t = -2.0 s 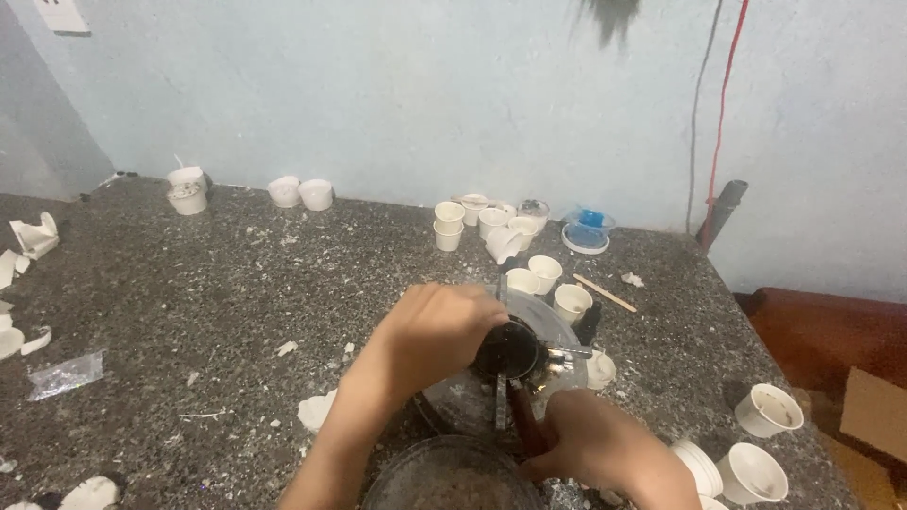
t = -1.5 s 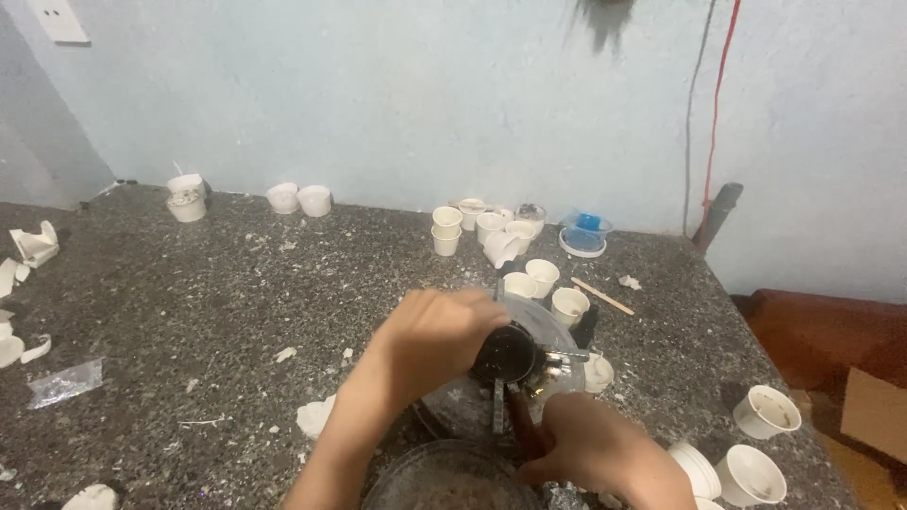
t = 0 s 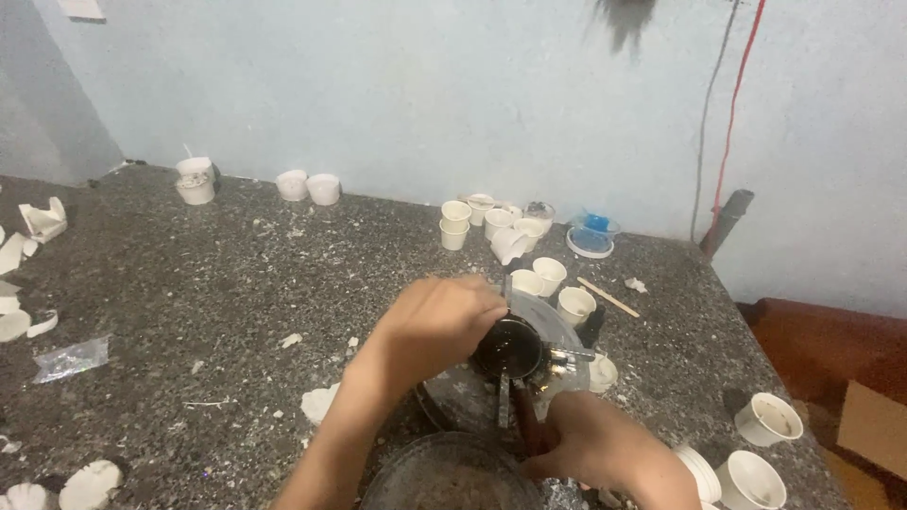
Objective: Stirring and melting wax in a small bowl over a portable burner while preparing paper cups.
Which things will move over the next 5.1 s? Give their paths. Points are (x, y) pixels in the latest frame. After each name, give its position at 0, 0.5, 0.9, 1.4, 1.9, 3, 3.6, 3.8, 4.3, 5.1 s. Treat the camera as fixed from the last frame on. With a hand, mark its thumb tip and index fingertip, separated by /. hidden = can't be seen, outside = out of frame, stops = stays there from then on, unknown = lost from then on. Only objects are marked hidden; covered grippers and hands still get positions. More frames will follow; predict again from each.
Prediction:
left hand: (498, 298)/(473, 332) (496, 299)/(470, 339) (503, 299)/(475, 334) (495, 304)/(465, 346) (507, 312)/(480, 350) (488, 289)/(497, 300) (490, 292)/(497, 301) (489, 291)/(489, 329) (515, 310)/(492, 325) (511, 308)/(495, 331)

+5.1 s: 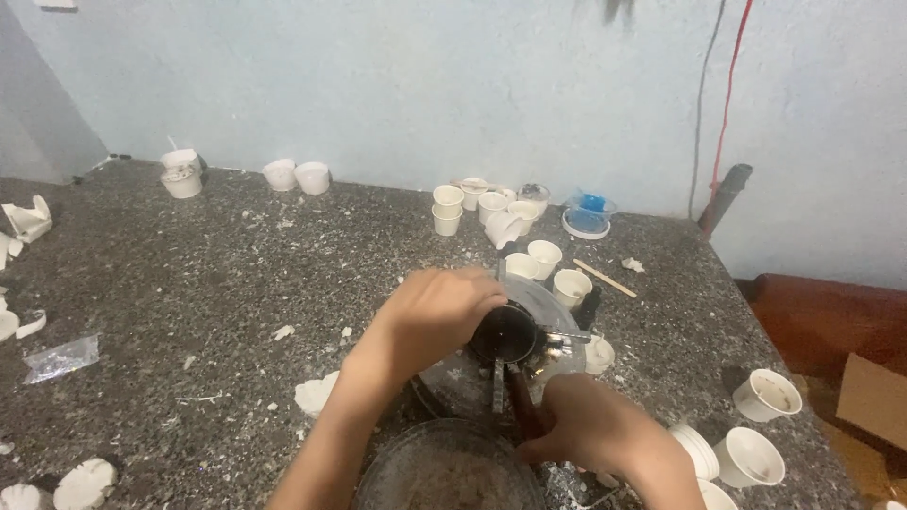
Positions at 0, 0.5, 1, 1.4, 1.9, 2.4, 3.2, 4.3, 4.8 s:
left hand: (505, 292)/(490, 316) (508, 297)/(476, 324) (496, 285)/(489, 305) (491, 288)/(468, 321) (510, 298)/(474, 311) (488, 284)/(469, 319) (490, 294)/(462, 329) (473, 278)/(449, 324) (494, 290)/(474, 336)

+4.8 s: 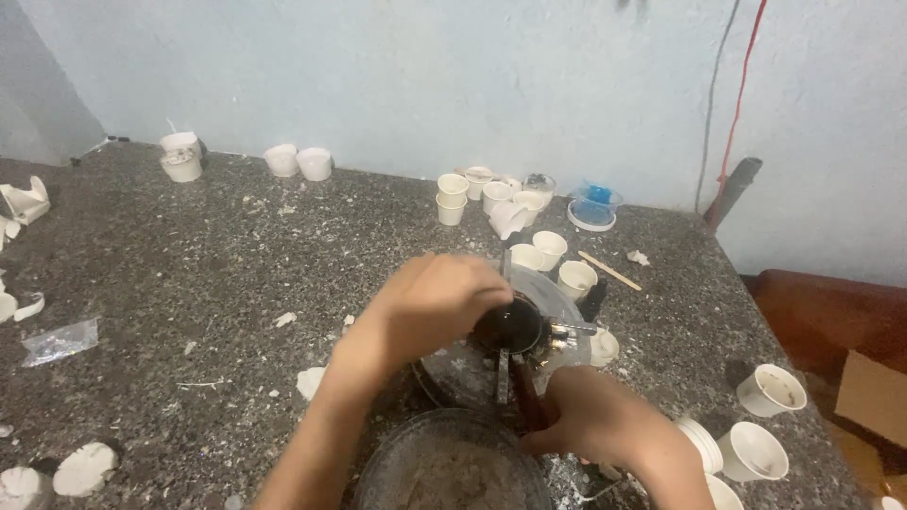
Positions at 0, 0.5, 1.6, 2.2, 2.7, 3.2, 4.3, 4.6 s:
small metal spoon: hidden (484, 299) (465, 332) (403, 489) outside outside (413, 507) outside
small black melting bowl with wooden handle: (512, 326) (508, 324) (514, 330) (519, 331) stops
left hand: (505, 282)/(484, 328) (492, 276)/(497, 277) (432, 341)/(441, 325) outside outside outside outside outside
right hand: (526, 451)/(576, 436) (529, 447)/(562, 447) (550, 445)/(571, 432) (553, 447)/(568, 429) (551, 446)/(572, 418) (558, 447)/(569, 426) (558, 451)/(566, 420) (558, 450)/(565, 419)

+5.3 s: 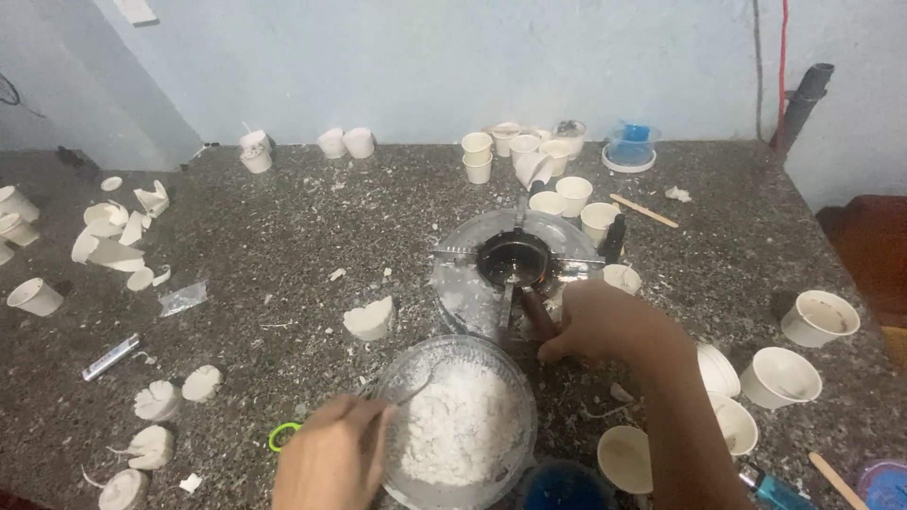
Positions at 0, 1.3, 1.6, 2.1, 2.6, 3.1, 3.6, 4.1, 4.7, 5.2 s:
small metal spoon: (411, 392) (474, 431) (447, 413) (461, 276) (440, 275) (426, 402) (439, 457) (440, 473) (477, 461) (453, 415)
left hand: (392, 414)/(391, 409) (455, 445)/(454, 448) (420, 433)/(429, 437) (442, 295)/(445, 305) (412, 305)/(409, 302) (397, 433)/(388, 428) (411, 482)/(389, 463) (423, 493)/(401, 491) (458, 468)/(429, 502) (425, 433)/(433, 431)
right hand: (543, 362)/(563, 336) (542, 356)/(574, 349) (545, 360)/(576, 346) (543, 355)/(578, 354) (551, 358)/(559, 350) (551, 359)/(573, 352) (545, 360)/(567, 336) (547, 354)/(575, 352) stops

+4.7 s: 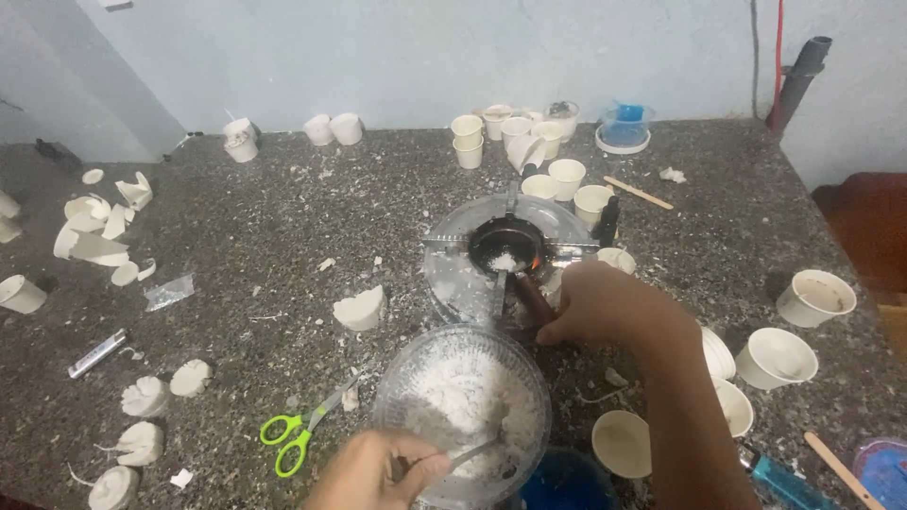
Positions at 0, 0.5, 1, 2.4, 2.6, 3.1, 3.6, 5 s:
small metal spoon: (471, 453) (445, 408) (473, 255) (465, 454) (447, 448) (468, 462) (416, 458) (456, 433)
left hand: (451, 460)/(422, 496) (416, 427)/(425, 424) (452, 287)/(451, 288) (405, 456)/(405, 472) (428, 463)/(425, 465) (439, 466)/(432, 475) (387, 449)/(377, 460) (432, 421)/(446, 402)
right hand: (541, 343)/(577, 338) (543, 344)/(573, 343) (534, 344)/(570, 334) (535, 349)/(560, 333) (538, 348)/(556, 330) (534, 350)/(565, 344) (534, 349)/(577, 338) (536, 347)/(562, 340)

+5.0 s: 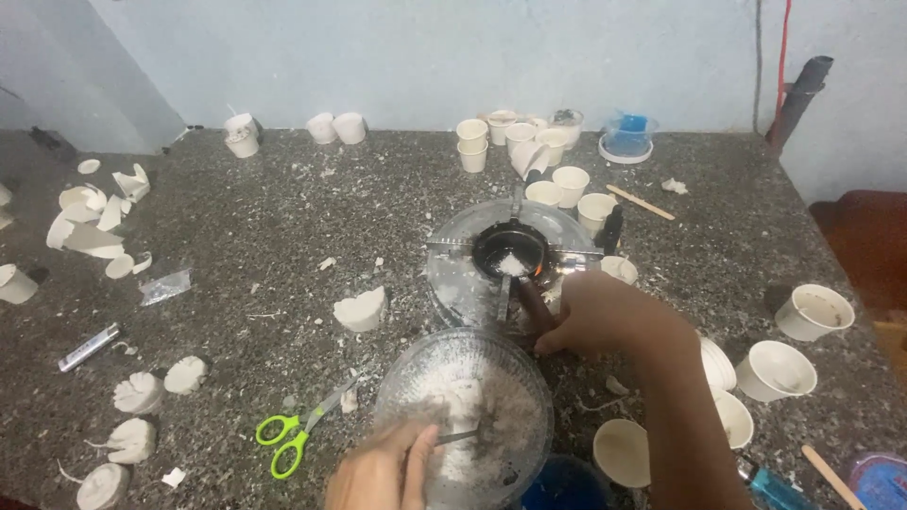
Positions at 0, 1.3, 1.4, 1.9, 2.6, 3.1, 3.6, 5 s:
small metal spoon: (459, 436) (473, 427) (474, 428) (480, 452) (443, 374) (482, 260) (478, 270) (466, 463)
left hand: (436, 424)/(449, 405) (455, 473)/(464, 436) (430, 474)/(464, 425) (458, 458)/(459, 476) (404, 388)/(417, 396) (465, 267)/(460, 270) (446, 282)/(444, 275) (441, 476)/(431, 476)
right hand: (541, 352)/(567, 345) (541, 353)/(569, 346) (542, 351)/(572, 338) (543, 352)/(571, 348) (544, 353)/(563, 340) (537, 352)/(569, 348) (545, 359)/(555, 328) (538, 358)/(557, 332)

